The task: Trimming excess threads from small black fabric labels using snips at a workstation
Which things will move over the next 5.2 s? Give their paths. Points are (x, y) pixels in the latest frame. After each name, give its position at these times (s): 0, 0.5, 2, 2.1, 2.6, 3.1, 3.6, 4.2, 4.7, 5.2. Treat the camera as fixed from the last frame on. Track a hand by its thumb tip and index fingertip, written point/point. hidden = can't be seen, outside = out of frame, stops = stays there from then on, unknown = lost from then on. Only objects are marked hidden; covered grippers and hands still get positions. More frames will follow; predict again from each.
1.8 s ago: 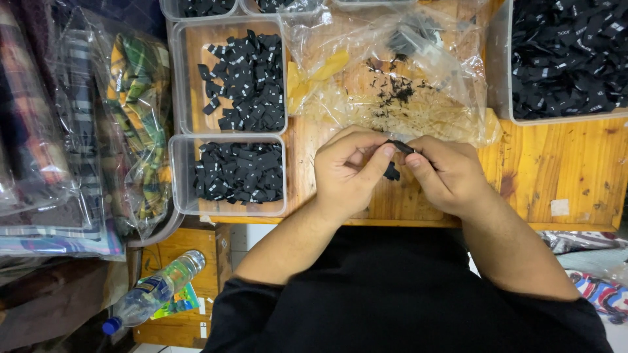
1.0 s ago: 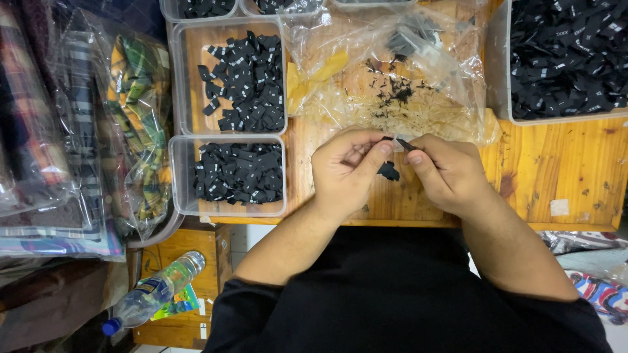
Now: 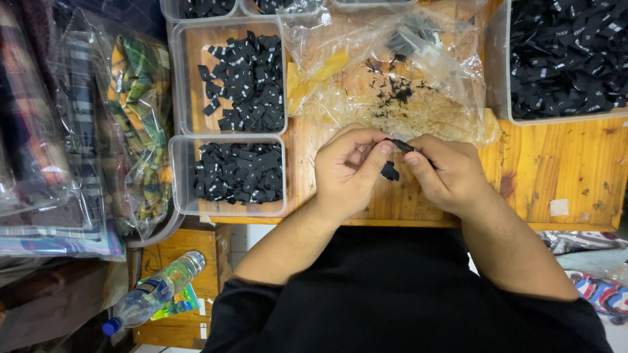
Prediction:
left hand: (389, 141)/(389, 133) (388, 141)/(390, 136) (392, 142)/(393, 138) (392, 142)/(394, 138) (391, 145)/(396, 143) (391, 144)/(397, 144) (391, 144)/(396, 145) (383, 141)/(385, 137) stops

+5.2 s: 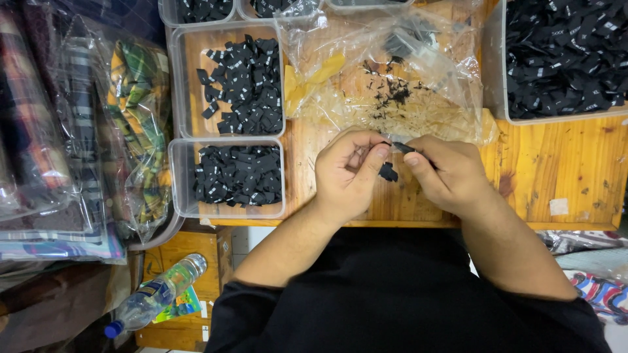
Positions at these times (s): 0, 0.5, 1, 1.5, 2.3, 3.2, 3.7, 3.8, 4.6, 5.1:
left hand: (384, 143)/(386, 138) (389, 146)/(389, 143) (390, 146)/(391, 143) (391, 147)/(391, 147) (392, 147)/(393, 151) (378, 138)/(381, 132) (380, 141)/(382, 135) stops
right hand: (411, 147)/(405, 157) (408, 152)/(402, 157) (408, 153)/(404, 161) (407, 152)/(405, 159) (408, 155)/(408, 159) (414, 142)/(407, 137) (408, 149)/(403, 151) stops

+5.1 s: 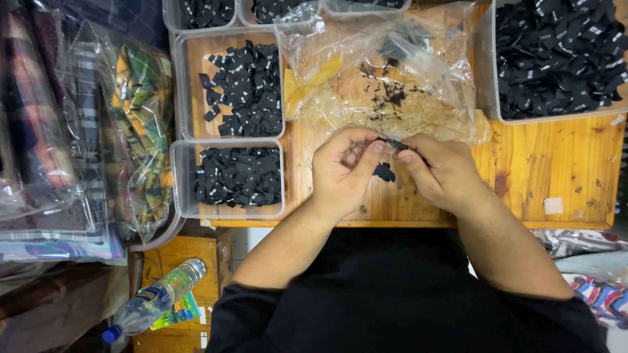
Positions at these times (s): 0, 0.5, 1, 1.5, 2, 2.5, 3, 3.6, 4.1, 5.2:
black thread snips: (402, 147) (419, 142) (420, 142) (425, 146) (429, 142) (424, 120) (408, 116) (402, 126) (401, 129) (401, 131)
small black fabric label: (381, 138) (372, 152) hidden hidden hidden hidden hidden hidden hidden hidden
small black fabric label: hidden hidden hidden hidden (380, 172) (385, 124) (382, 107) (381, 115) (384, 118) (388, 122)
left hand: (379, 141)/(380, 135) (365, 153)/(376, 141) (363, 180)/(361, 179) (376, 179)/(380, 176) (379, 181)/(381, 182) (386, 130)/(386, 119) (379, 112)/(383, 107) (375, 115)/(378, 107) (380, 120)/(382, 113) (384, 124)/(387, 119)
right hand: (404, 149)/(397, 153) (415, 142)/(409, 134) (411, 144)/(408, 135) (419, 143)/(409, 136) (427, 140)/(414, 133) (433, 128)/(413, 120) (410, 122)/(402, 114) (408, 129)/(403, 140) stops

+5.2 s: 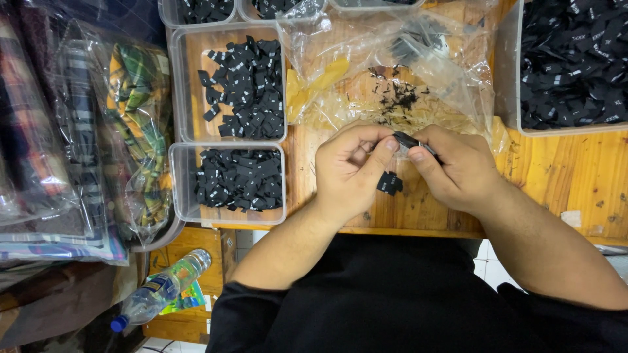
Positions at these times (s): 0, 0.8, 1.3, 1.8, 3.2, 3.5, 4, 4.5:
black thread snips: (409, 142) (410, 141) (422, 130) (434, 134) (450, 138) (426, 138) (410, 142) (408, 143)
small black fabric label: (394, 136) (395, 137) (399, 139) (403, 150) (409, 139) (400, 133) (394, 133) (393, 135)
left hand: (390, 139)/(394, 133) (393, 139)/(396, 135) (397, 142)/(398, 131) (401, 147)/(410, 142) (403, 141)/(404, 126) (394, 137)/(395, 124) (387, 135)/(389, 125) (387, 137)/(388, 127)
right hand: (416, 144)/(414, 151) (418, 142)/(414, 150) (429, 133)/(421, 139) (422, 143)/(411, 144) (417, 137)/(417, 132) (421, 141)/(406, 144) (417, 146)/(409, 151) (414, 146)/(409, 152)

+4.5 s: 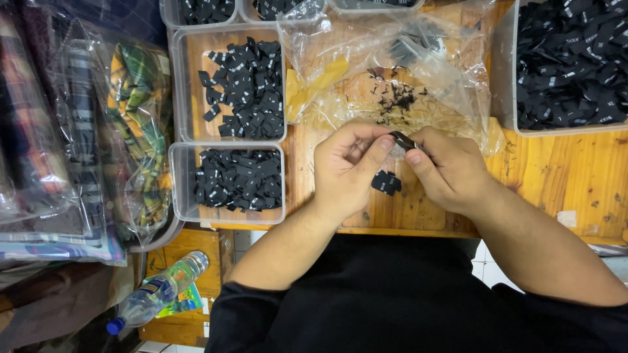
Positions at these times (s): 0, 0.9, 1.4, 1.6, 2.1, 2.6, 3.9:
left hand: (386, 136)/(387, 126) (389, 139)/(389, 131) (389, 138)/(389, 130) (391, 140)/(390, 133) (400, 142)/(398, 138) (398, 141)/(396, 137) (388, 140)/(390, 126)

